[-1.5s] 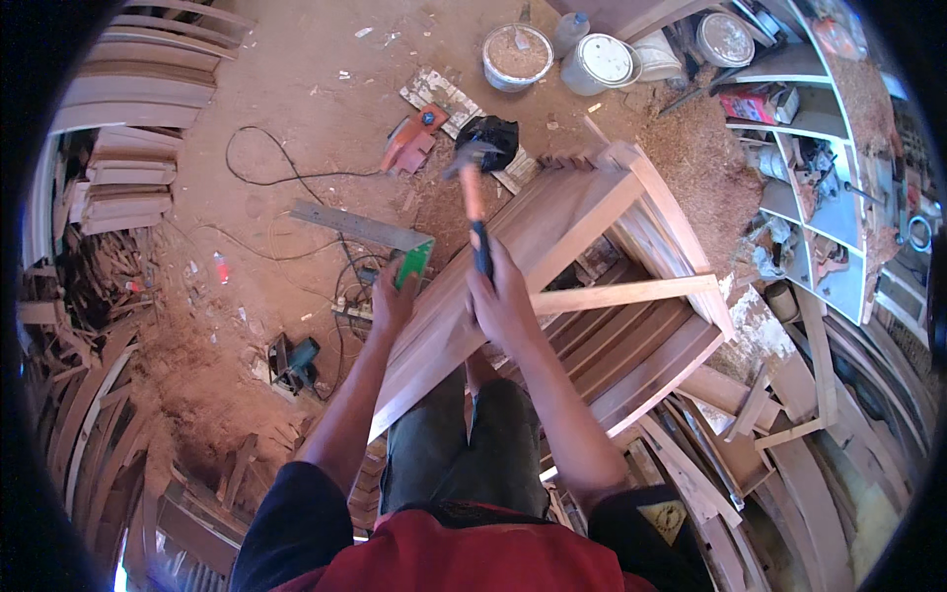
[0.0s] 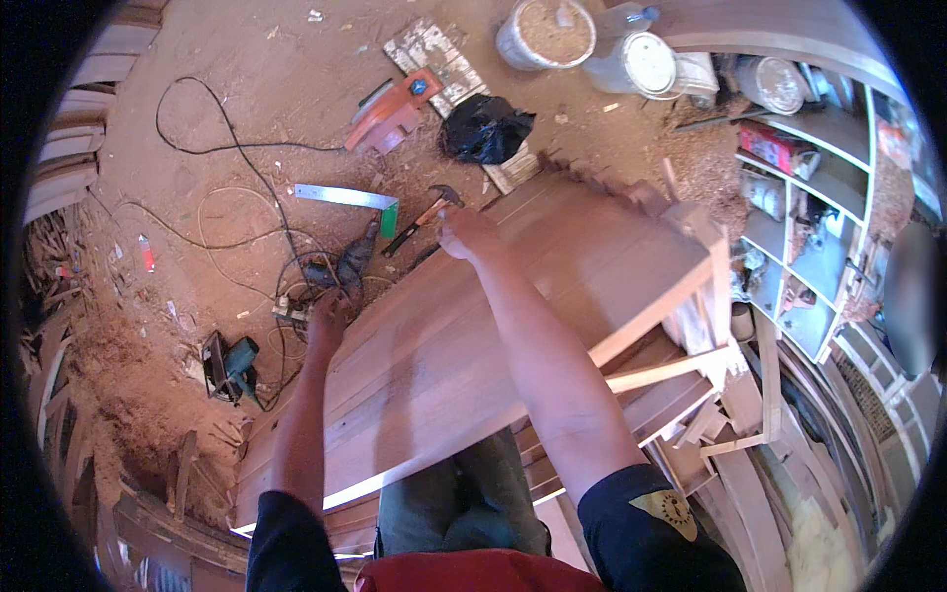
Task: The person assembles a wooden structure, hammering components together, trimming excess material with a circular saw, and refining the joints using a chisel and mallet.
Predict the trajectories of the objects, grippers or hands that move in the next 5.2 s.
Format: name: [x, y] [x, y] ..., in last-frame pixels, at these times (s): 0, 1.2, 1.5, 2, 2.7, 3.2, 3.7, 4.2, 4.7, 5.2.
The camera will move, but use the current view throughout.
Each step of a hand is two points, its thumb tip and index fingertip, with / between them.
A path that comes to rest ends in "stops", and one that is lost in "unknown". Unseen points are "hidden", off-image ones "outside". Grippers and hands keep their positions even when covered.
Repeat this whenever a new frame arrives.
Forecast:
blue and silver circular saw: [231, 369] [231, 369] [231, 369] [231, 369] [244, 305] [198, 425] [239, 541] [256, 547] stops
left hand: [345, 303]/[339, 292] [343, 491]/[314, 470] [276, 527]/[261, 521] [240, 523]/[243, 515] [249, 531]/[253, 525] [244, 535]/[242, 528] [254, 565]/[247, 557] [273, 556]/[262, 551] [276, 554]/[267, 549] [278, 552]/[273, 548]
right hand: [443, 227]/[445, 221] [353, 517]/[346, 505] [305, 511]/[296, 498] [243, 476]/[238, 466] [262, 343]/[252, 337] [197, 466]/[194, 456] [250, 569]/[238, 558] [276, 573]/[262, 562] stops

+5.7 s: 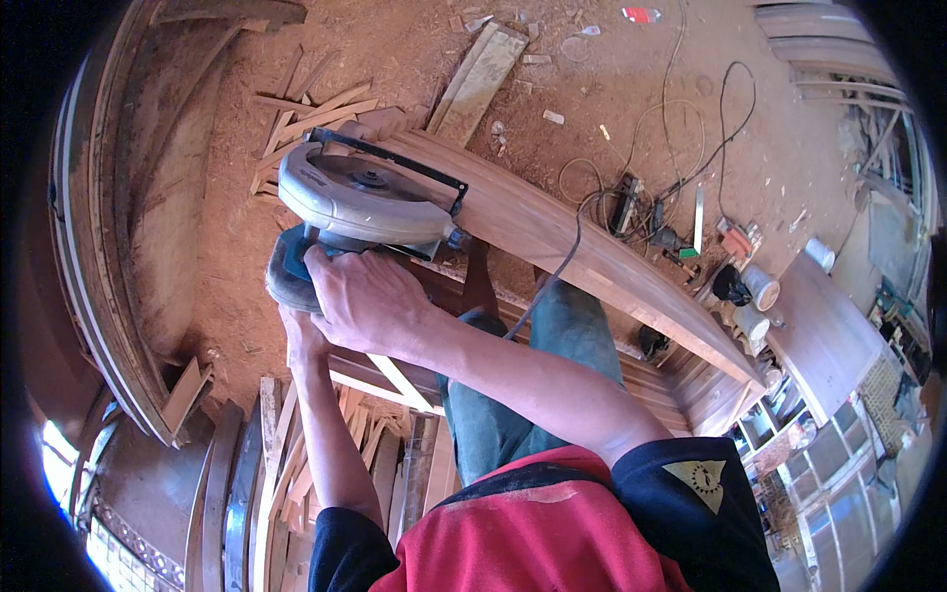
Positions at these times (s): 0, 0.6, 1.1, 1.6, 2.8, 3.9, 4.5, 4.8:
blue and silver circular saw: [357, 216] [349, 211] [337, 202] [322, 196] [356, 383] [281, 516] [301, 453] [303, 440]
left hand: [328, 275]/[301, 254] [325, 279]/[288, 251] [315, 276]/[284, 250] [300, 267]/[269, 245] [386, 393]/[333, 374] [312, 519]/[290, 512] [331, 449]/[298, 429] [325, 439]/[300, 419]
right hand: [321, 303]/[331, 272] [312, 299]/[319, 268] [297, 288]/[306, 264] [284, 282]/[290, 259] [438, 459]/[382, 440] [328, 545]/[299, 525] [332, 477]/[311, 450] [329, 469]/[310, 439]

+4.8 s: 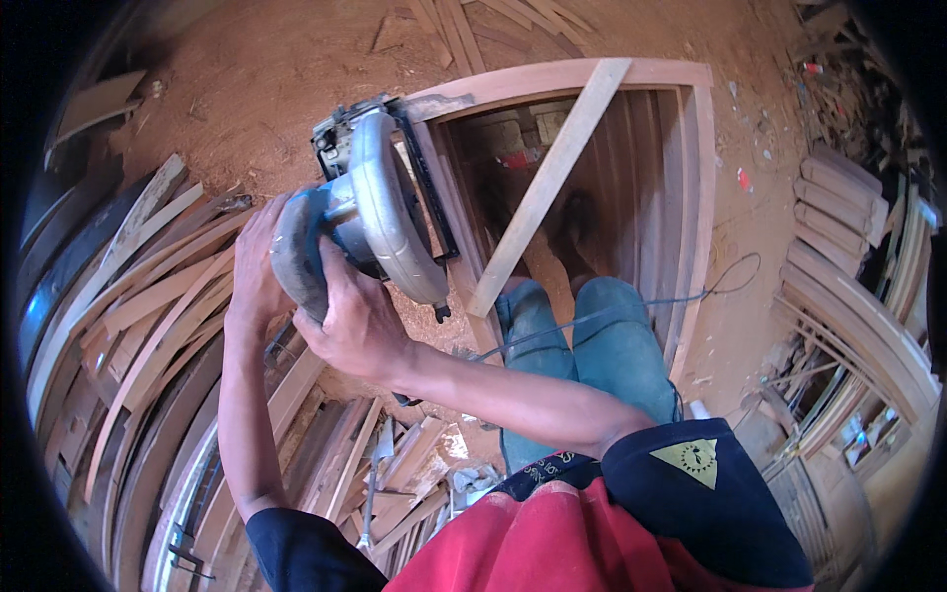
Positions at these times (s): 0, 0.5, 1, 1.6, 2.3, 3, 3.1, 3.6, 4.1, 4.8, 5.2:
blue and silver circular saw: [364, 212] [366, 205] [365, 197] [358, 188] [352, 173] [337, 141] [335, 137] [328, 132] [733, 454] outside outside
left hand: [320, 252]/[317, 188] [315, 241]/[312, 184] [317, 234]/[314, 175] [306, 215]/[306, 167] [301, 210]/[299, 158] [286, 180]/[286, 134] [285, 175]/[285, 130] [274, 178]/[272, 121] [413, 526]/[254, 543] [672, 376]/[670, 350] [737, 323]/[722, 307]
right hand: [304, 306]/[324, 229] [292, 305]/[316, 224] [288, 291]/[316, 210] [282, 278]/[304, 216] [274, 262]/[297, 199] [254, 224]/[279, 174] [252, 219]/[278, 170] [253, 247]/[271, 171] [615, 510]/[714, 465] outside outside

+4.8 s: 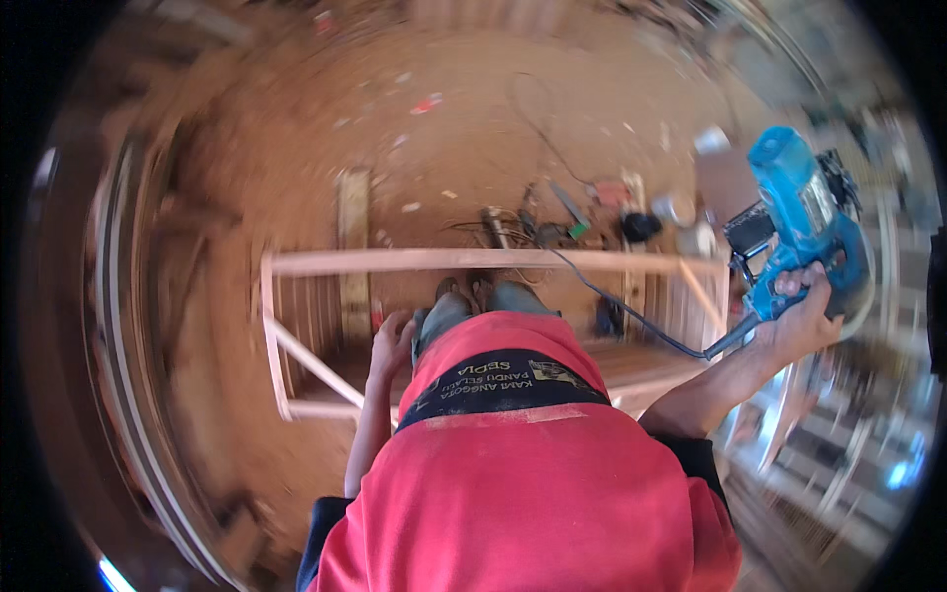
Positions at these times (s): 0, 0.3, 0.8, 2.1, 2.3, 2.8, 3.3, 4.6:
blue and silver circular saw: [799, 222] [784, 398] [734, 439] [712, 375] [713, 373] [715, 374] stops
left hand: [417, 318]/[412, 309] [430, 224]/[427, 230] [656, 242]/[656, 230] [720, 361]/[719, 359] [722, 358]/[720, 357] [723, 359]/[723, 359] stops
right hand: [821, 266]/[832, 254] [784, 410]/[788, 413] [727, 441]/[727, 443] [730, 357]/[723, 363] [731, 356]/[724, 362] [733, 356]/[725, 362] [735, 357]/[727, 363] [742, 356]/[732, 361]

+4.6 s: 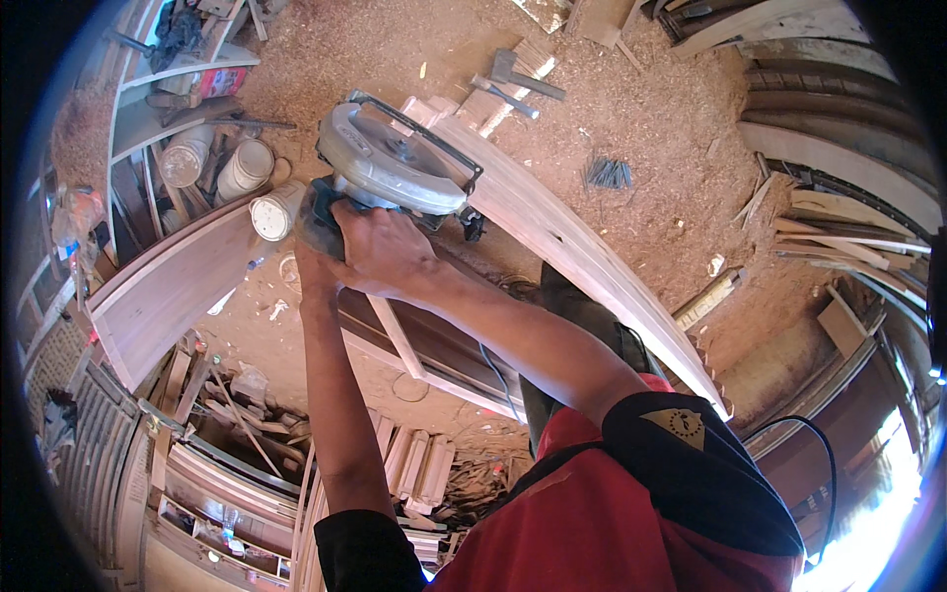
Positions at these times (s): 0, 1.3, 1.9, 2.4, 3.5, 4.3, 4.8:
blue and silver circular saw: [382, 170] [398, 218] [272, 411] [293, 431] [315, 361] stops
left hand: [354, 217]/[331, 187] [534, 379]/[519, 355] [504, 445]/[517, 448] [365, 462]/[343, 467] [309, 376]/[295, 359] stops
right hand: [327, 260]/[349, 222] [453, 280]/[459, 249] [334, 452]/[327, 441] [319, 465]/[299, 436] [311, 413]/[305, 381] stops

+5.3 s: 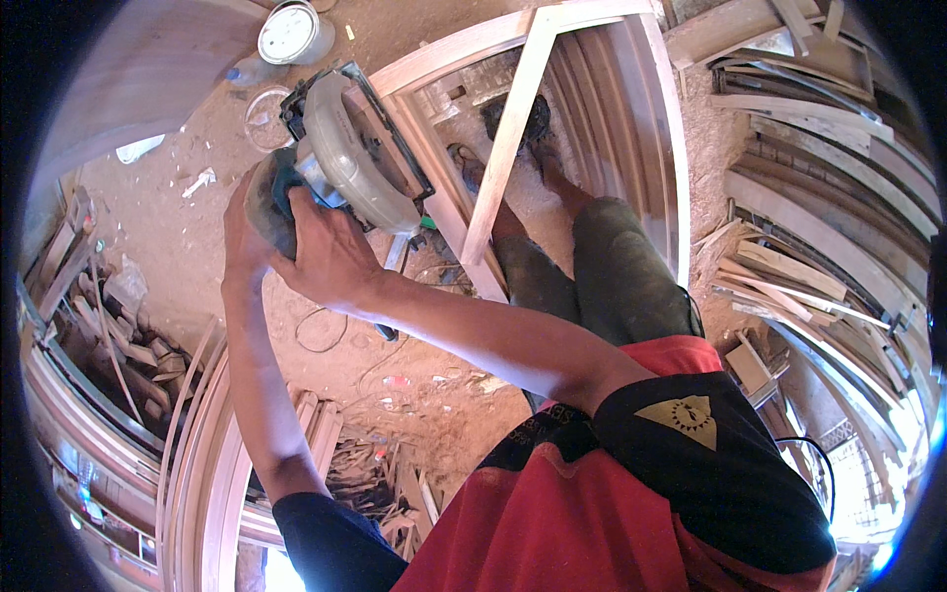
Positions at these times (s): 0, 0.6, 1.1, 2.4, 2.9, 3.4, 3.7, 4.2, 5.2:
blue and silver circular saw: [337, 160] [331, 148] [313, 130] [336, 516] [418, 449] [446, 386] [449, 360] [477, 352] [477, 352]
left hand: [292, 197]/[281, 158] [285, 186]/[273, 145] [269, 164]/[260, 124] [542, 411]/[540, 410] [556, 433]/[558, 431] [557, 430]/[556, 428] [558, 429]/[558, 425] [562, 427]/[562, 423] [487, 370]/[474, 363]
right hand: [280, 254]/[299, 200] [267, 237]/[287, 189] [250, 214]/[271, 168] [385, 458]/[333, 460] [433, 414]/[407, 422] [461, 361]/[455, 373] [464, 340]/[465, 342] [527, 336]/[524, 331] [648, 253]/[647, 239]

